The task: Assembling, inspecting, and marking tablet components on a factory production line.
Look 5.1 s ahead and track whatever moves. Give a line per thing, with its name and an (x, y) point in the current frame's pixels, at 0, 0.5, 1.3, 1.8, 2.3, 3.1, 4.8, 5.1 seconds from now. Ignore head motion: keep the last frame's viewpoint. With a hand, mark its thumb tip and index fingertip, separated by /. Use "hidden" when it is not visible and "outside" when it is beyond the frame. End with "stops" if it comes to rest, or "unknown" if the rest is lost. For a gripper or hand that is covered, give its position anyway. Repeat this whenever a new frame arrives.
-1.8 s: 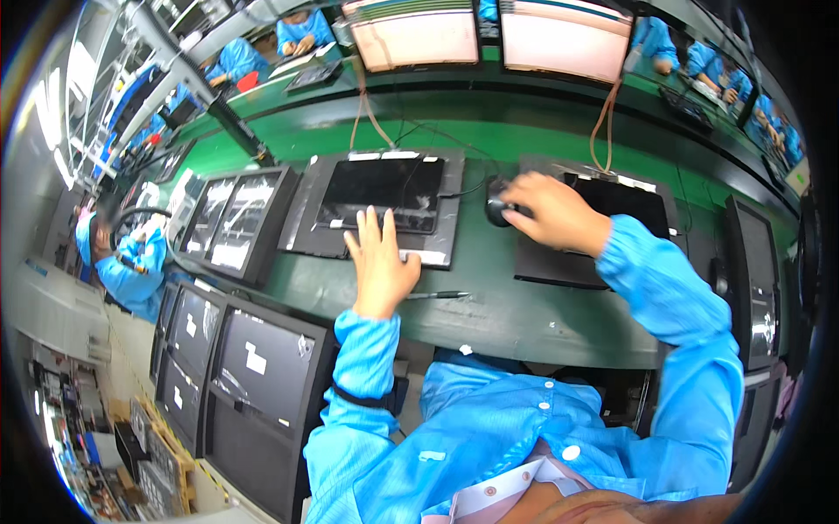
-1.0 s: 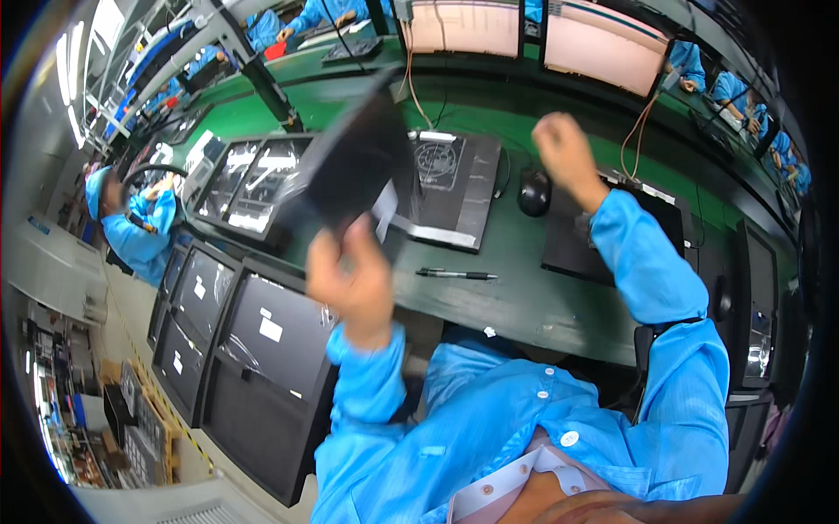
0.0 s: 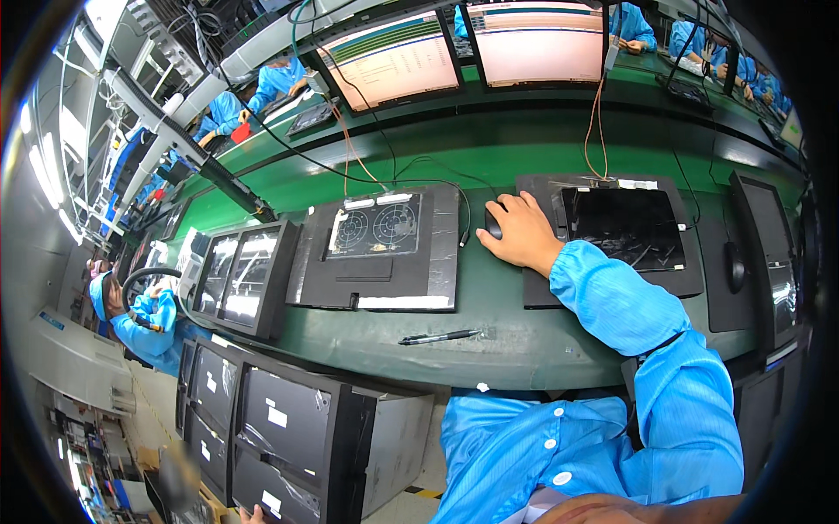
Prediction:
black tablet in protective film: hidden hidden hidden hidden hidden hidden (442, 349) (387, 315)
black computer mouse: (496, 221) (496, 220) (500, 224) (498, 224) (500, 226) (524, 231) hidden hidden
left hand: (252, 501)/(257, 500) (265, 495)/(257, 500) (441, 352)/(441, 355) (440, 351)/(440, 356) unknown
right hand: (484, 232)/(492, 206) (487, 232)/(496, 206) (490, 238)/(497, 209) (490, 238)/(496, 209) (492, 241)/(497, 212) (531, 235)/(535, 214) (484, 238)/(483, 229) (481, 248)/(476, 236)

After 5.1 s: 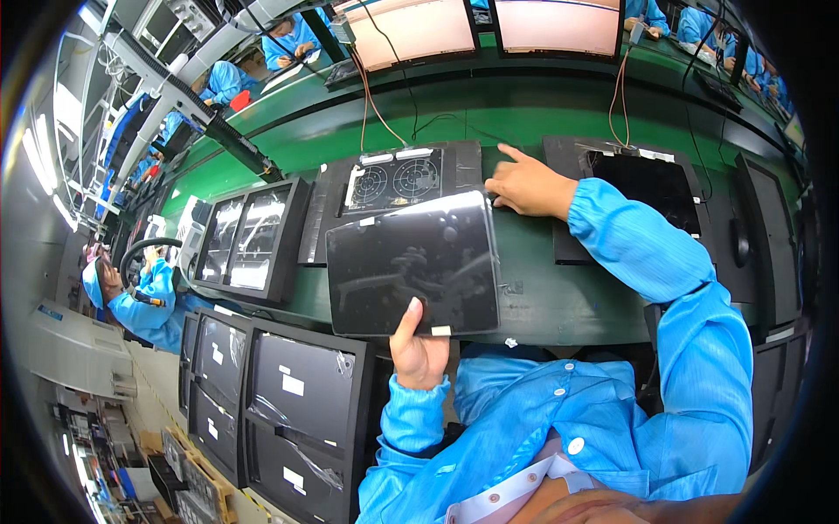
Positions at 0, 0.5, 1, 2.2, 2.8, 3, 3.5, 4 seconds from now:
black tablet in protective film: (413, 269) (424, 246) (415, 240) (398, 195) stops
black pen: (464, 292) (464, 292) (464, 292) (464, 292) (371, 283) (289, 317) (286, 319) (297, 448)
black cable with plug: (490, 196) (501, 225) (497, 226) hidden hidden hidden hidden hidden
left hand: (412, 304)/(419, 281) (415, 281)/(418, 263) (418, 268)/(423, 250) (428, 253)/(401, 237) (376, 477)/(324, 463) (383, 476)/(329, 461) (381, 480)/(333, 460) (381, 473)/(332, 459)
right hand: (501, 206)/(496, 194) (519, 234)/(513, 220) (508, 234)/(503, 223) (474, 271)/(475, 241) (347, 334)/(353, 326) (280, 346)/(290, 343) (273, 351)/(278, 349) (295, 475)/(297, 471)

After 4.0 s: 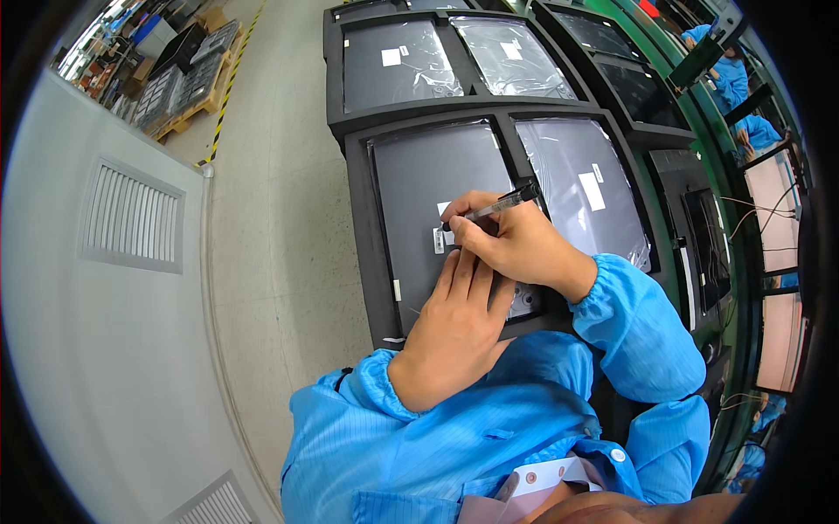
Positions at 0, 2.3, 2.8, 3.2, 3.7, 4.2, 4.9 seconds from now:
black pen: (490, 208) hidden (686, 352) stops
black foam tray: hidden hidden (628, 249) (594, 239) (742, 340) stops
left hand: (509, 335)/(512, 270) (526, 439)/(613, 239) (352, 317)/(340, 257) (280, 289)/(292, 242) (613, 435)/(643, 410) (631, 456)/(631, 452) (637, 443)/(635, 439)

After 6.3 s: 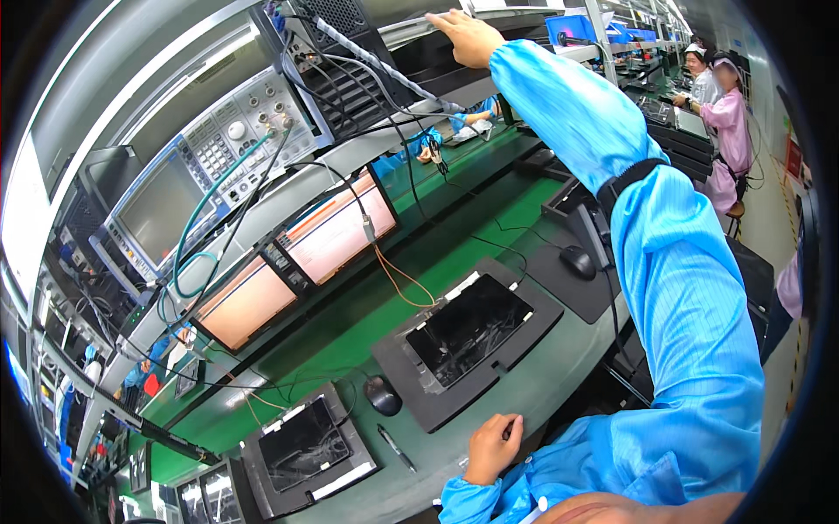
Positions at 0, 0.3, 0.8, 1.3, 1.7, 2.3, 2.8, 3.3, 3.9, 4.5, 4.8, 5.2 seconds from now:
black tablet in protective film: (468, 329) (468, 329) (468, 329) (468, 329) (468, 329) (458, 327) outside outside hidden hidden hidden hidden
black foam tray: (439, 55) (467, 47) (702, 129) (694, 140) (686, 150) hidden hidden hidden hidden hidden hidden hidden
black foam tray holding two tablets: (569, 158) (569, 158) (569, 158) (569, 158) (569, 158) (569, 158) (569, 158) (569, 158) (569, 158) (533, 179) (559, 152) (614, 207)
black cable with plug: (515, 284) (515, 284) (515, 284) (515, 284) (513, 289) (509, 258) (524, 278) (539, 297) stops
black computer mouse: (577, 262) (577, 262) (577, 262) (577, 262) (577, 262) (577, 262) (566, 257) (569, 263) (563, 243) (574, 261) stops
left hand: (520, 419)/(517, 419) (519, 421)/(517, 421) (525, 423)/(522, 423) (497, 390)/(485, 375) (501, 359)/(468, 332) (466, 354)/(459, 326) outside outside outside (467, 465)/(465, 461) (454, 466)/(454, 465) (448, 463)/(448, 461)
right hand: (462, 40)/(433, 14) (523, 31)/(511, 13) (731, 141)/(719, 111) unknown

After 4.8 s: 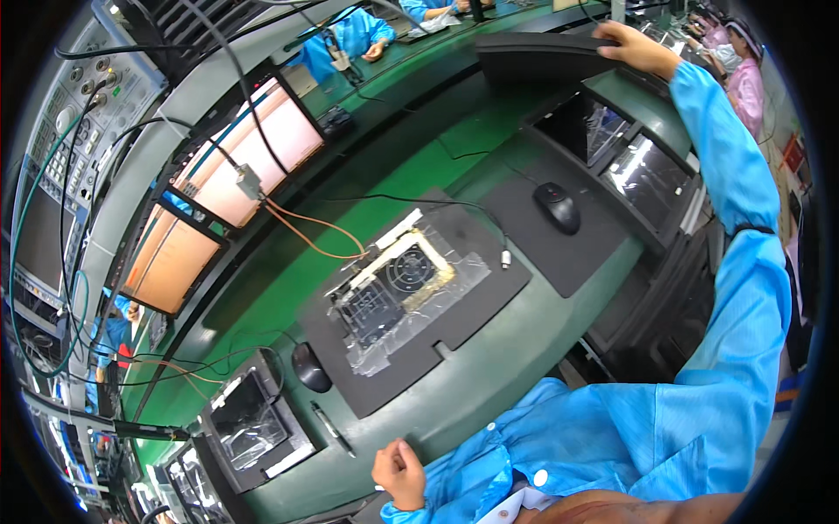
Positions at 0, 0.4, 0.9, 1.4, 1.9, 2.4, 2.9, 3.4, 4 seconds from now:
black tablet in protective film: (707, 343) (707, 343) (707, 343) (707, 343) (707, 343) (707, 343) (707, 343) (719, 362) (459, 404)
black foam tray holding two tablets: (548, 59) (616, 140) (626, 144) (615, 144) (600, 136) (599, 139) (622, 151) stops
black cable with plug: (506, 258) (506, 258) (506, 258) (506, 258) (506, 258) (506, 258) (506, 258) (506, 258) (496, 241)
left hand: (400, 444)/(401, 443) (394, 439)/(394, 437) (397, 440)/(397, 439) (404, 444)/(404, 443) (415, 442)/(413, 441) (413, 448)/(410, 444) (394, 447)/(393, 445) (459, 448)/(460, 440) (451, 430)/(450, 400)
right hand: (601, 56)/(593, 40) (694, 184)/(687, 169) (626, 205)/(636, 190) (628, 193)/(641, 189) (599, 96)/(609, 122) (608, 106)/(618, 118) (681, 210)/(698, 220) (713, 315)/(734, 301) (514, 276)/(499, 254)

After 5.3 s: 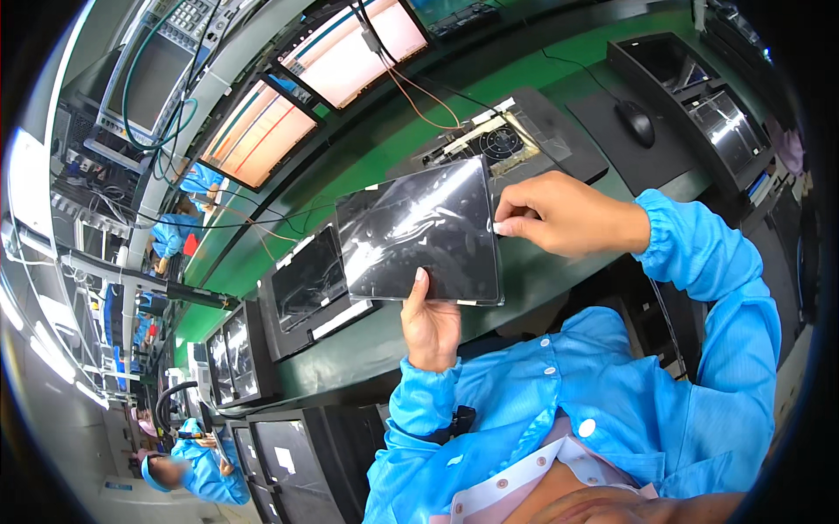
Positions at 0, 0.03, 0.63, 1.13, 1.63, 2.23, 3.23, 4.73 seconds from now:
black tablet in protective film: (309, 278) (309, 278) (309, 278) (309, 278) (309, 278) (309, 278) (757, 230) (721, 102)
black tablet in protective film: (419, 236) (421, 233) (498, 172) (496, 161) stops
black cable with plug: hidden hidden (346, 254) (346, 254) (346, 254) (353, 256) hidden (361, 266)
black cable with plug: (498, 227) (499, 224) (583, 142) (559, 122) stops
left hand: (419, 271)/(422, 251) (420, 269)/(423, 250) (520, 185)/(526, 173) (518, 166)/(527, 159) (493, 225)/(442, 185) (323, 322)/(333, 320) (694, 330)/(713, 277) (513, 300)/(487, 258)
right hand: (506, 227)/(505, 220) (506, 225)/(506, 218) (594, 187)/(584, 140) (582, 166)/(558, 119) (573, 169)/(550, 132) (362, 262)/(360, 248) (786, 203)/(778, 210) (697, 27)/(691, 13)

